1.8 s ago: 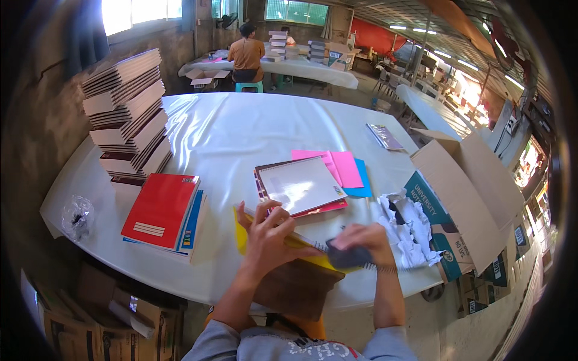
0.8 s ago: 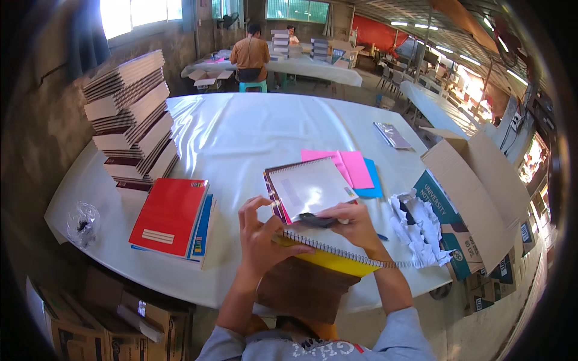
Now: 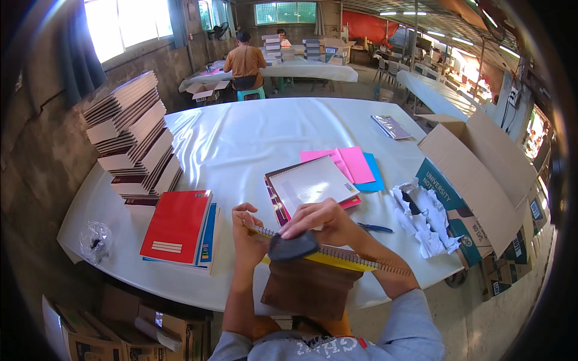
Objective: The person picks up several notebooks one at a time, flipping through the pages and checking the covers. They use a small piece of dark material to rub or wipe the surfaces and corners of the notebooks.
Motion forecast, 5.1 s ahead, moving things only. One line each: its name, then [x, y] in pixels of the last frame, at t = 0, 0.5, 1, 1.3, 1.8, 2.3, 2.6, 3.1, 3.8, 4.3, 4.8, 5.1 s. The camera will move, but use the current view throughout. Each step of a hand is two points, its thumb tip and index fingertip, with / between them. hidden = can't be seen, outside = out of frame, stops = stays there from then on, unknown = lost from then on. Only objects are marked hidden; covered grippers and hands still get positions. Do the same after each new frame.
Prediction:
yellow spiral notebook: [321, 258] [311, 258] [311, 254] [305, 261] [297, 224] [225, 194] [243, 249] [286, 247] [269, 265] [278, 290] [257, 300] [211, 260]
dark rubber pad: [294, 245] [282, 243] [263, 229] [368, 193] [388, 226] stops
brown wooden stand: [309, 287] [309, 287] [309, 287] [309, 287] [306, 281] [326, 264] [329, 253] stops
left hand: [278, 226]/[249, 219] [286, 242]/[246, 219] [283, 235]/[253, 218] [255, 234]/[247, 231] [211, 192]/[221, 196] [147, 181]/[167, 166] [169, 193]/[189, 198] [205, 191]/[219, 193] [214, 210]/[218, 200] [201, 246]/[203, 244] [154, 278]/[155, 267] [94, 288]/[98, 277]
right hand: [303, 235]/[287, 228] [294, 241]/[280, 238] [283, 232]/[270, 224] [381, 200]/[376, 191] [337, 276]/[342, 239] [346, 221]/[343, 207] [321, 230]/[270, 238] [334, 240]/[332, 217] [335, 265]/[312, 251] [326, 293]/[310, 278] [295, 298]/[287, 275] [246, 230]/[223, 203]

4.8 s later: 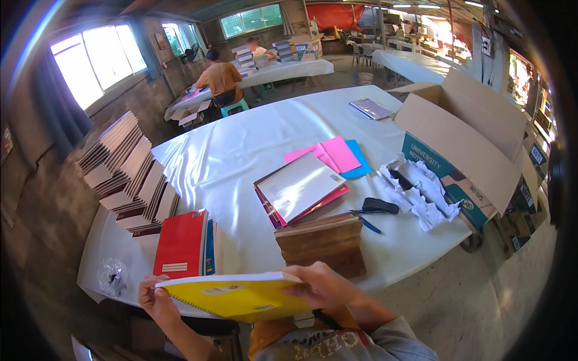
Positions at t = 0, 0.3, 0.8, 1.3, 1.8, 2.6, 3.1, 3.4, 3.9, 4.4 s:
yellow spiral notebook: [239, 296] [172, 264] [236, 127] [258, 197] [282, 186] stops
red notebook: [181, 245] [181, 245] [181, 245] [181, 245] [173, 253] [175, 253] [182, 249] [182, 215] [279, 244] [307, 243]
left hand: [158, 290]/[161, 283] [114, 311]/[116, 303] [160, 332]/[162, 330] [165, 286]/[154, 284] [173, 264]/[168, 261] [166, 265]/[169, 260] [167, 263]/[169, 263] [165, 279]/[157, 265] [259, 263]/[251, 253] [286, 267]/[278, 262]
right hand: [285, 292]/[271, 272] [222, 236]/[197, 216] [263, 116]/[249, 100] [260, 213]/[258, 207] [205, 232]/[213, 234] [205, 241]/[206, 230] [216, 238]/[219, 226] [233, 230]/[253, 199] [360, 246]/[372, 216] [348, 256]/[350, 243]

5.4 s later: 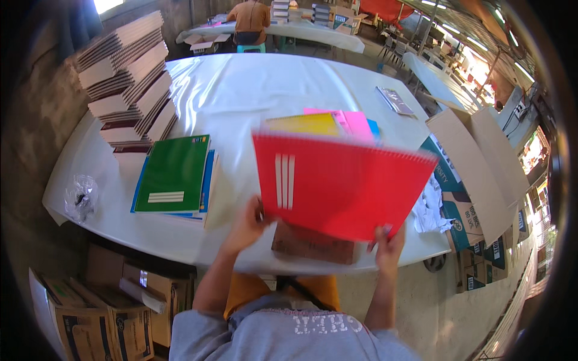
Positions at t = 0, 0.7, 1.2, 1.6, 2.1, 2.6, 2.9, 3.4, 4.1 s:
red notebook: [336, 187] [309, 153] [326, 188] [335, 186] [334, 188] [331, 189] [311, 204] [323, 192] [316, 191]
left hand: [275, 218]/[269, 204] [272, 192]/[265, 185] [265, 189]/[246, 169] [289, 147]/[283, 149] [282, 171]/[279, 151] [298, 189]/[285, 164] [289, 187]/[247, 164] [394, 214]/[379, 193] [382, 214]/[371, 209]
right hand: [378, 227]/[388, 210] [364, 184]/[371, 167] [353, 214]/[367, 193] [384, 197]/[419, 173] [372, 212]/[406, 175] [352, 211]/[361, 196] [339, 226]/[345, 212] [413, 174]/[417, 168] [423, 168]/[422, 149]

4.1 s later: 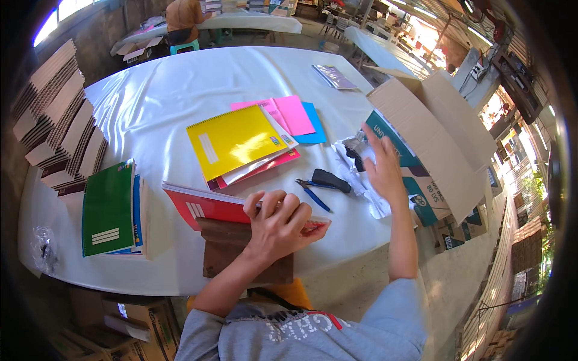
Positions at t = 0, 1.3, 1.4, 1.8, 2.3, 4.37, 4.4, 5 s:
metal spiral coil: [361, 144] [334, 205] [334, 207] [341, 215] [350, 215] [386, 223] [387, 226] [340, 220]
left hand: [320, 219]/[303, 217] [324, 222]/[321, 202] [324, 223]/[321, 204] [302, 214]/[282, 195] [298, 218]/[279, 203] [316, 221]/[304, 210] [317, 221]/[305, 209] [317, 224]/[298, 207]
right hand: [367, 152]/[363, 131] [330, 217]/[329, 203] [328, 216]/[326, 203] [341, 220]/[336, 209] [339, 222]/[334, 213] [322, 225]/[323, 215] [321, 227]/[322, 216] [336, 216]/[327, 210]

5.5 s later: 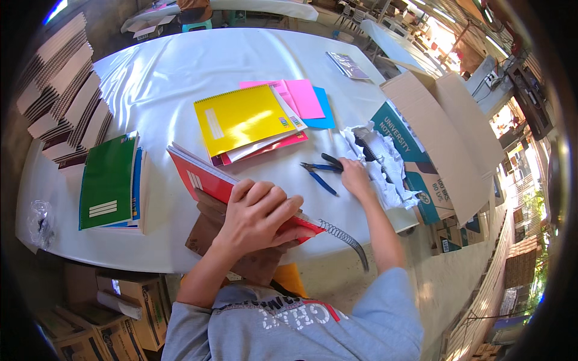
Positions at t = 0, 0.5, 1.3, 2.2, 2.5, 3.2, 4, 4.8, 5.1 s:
dark rubber pad: [332, 162] [345, 241] [341, 227] [343, 231] [334, 157] [340, 159] stops
brown wooden stand: [226, 239] [214, 231] [216, 238] stops
blue-handled pliers: [319, 174] [319, 174] [319, 174] [319, 174] [319, 174] [327, 195] [345, 250] [334, 234] [324, 237]
metal spiral coil: [350, 240] [340, 246] [359, 248] [352, 248] [353, 250] [358, 246] [358, 214] [345, 204] [347, 209]
left hand: [307, 234]/[294, 210] [314, 233]/[282, 219] [317, 222]/[288, 206] [313, 219]/[293, 177] [318, 227]/[303, 206] [314, 217]/[312, 205] [319, 199]/[313, 194] [313, 198]/[315, 185] [308, 201]/[310, 198]
right hand: [345, 173]/[339, 159] [337, 236]/[324, 231] [339, 215]/[333, 213] [334, 222]/[329, 209] [353, 173]/[347, 156] [334, 180]/[341, 166] [356, 251]/[358, 218] [350, 243]/[357, 208] [335, 241]/[349, 213]

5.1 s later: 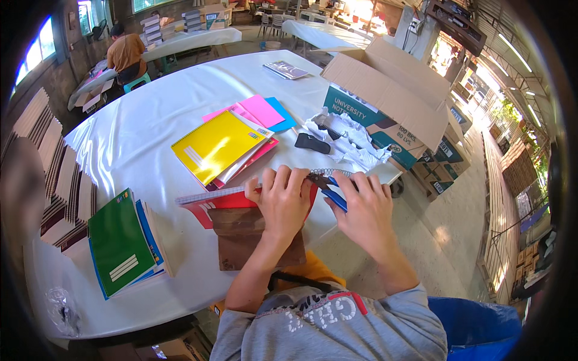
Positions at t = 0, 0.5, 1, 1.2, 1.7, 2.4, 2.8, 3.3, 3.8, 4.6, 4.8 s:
red notebook: [237, 199] [236, 197] [232, 197] [223, 203] [233, 210] [226, 205] [223, 201] [257, 206] [259, 207] stops
dark rubber pad: [312, 143] [312, 143] [312, 143] [310, 139] [331, 150] [302, 199] [267, 208] [230, 210] [239, 202] [189, 239] [204, 228]
brown wooden stand: [247, 238] [247, 238] [259, 237] [269, 239] [239, 247] [234, 249] [231, 247] [255, 252] stops
blue-handled pliers: [330, 189] [334, 176] [318, 172] [315, 183] [315, 183] [315, 183] hidden hidden hidden hidden hidden
metal spiral coil: [336, 172] [325, 171] [338, 179] [342, 208] [340, 212] [344, 210] [343, 205] [312, 197] [309, 198] [317, 205] [308, 204]
left hand: [304, 181]/[305, 176] [308, 176]/[303, 172] [308, 191]/[285, 176] [301, 214]/[279, 205] [299, 216]/[274, 206] [308, 211]/[277, 182] [306, 213]/[268, 163] [265, 204]/[227, 188] [267, 202]/[229, 181] stops
right hand: [339, 202]/[339, 174] [351, 179]/[345, 163] [317, 187]/[316, 166] [314, 171]/[309, 155] [338, 178]/[335, 164] [312, 191]/[306, 185] [298, 197]/[293, 191] [281, 183]/[281, 182] [267, 177]/[262, 170] [269, 190]/[263, 180] [271, 191]/[265, 180]

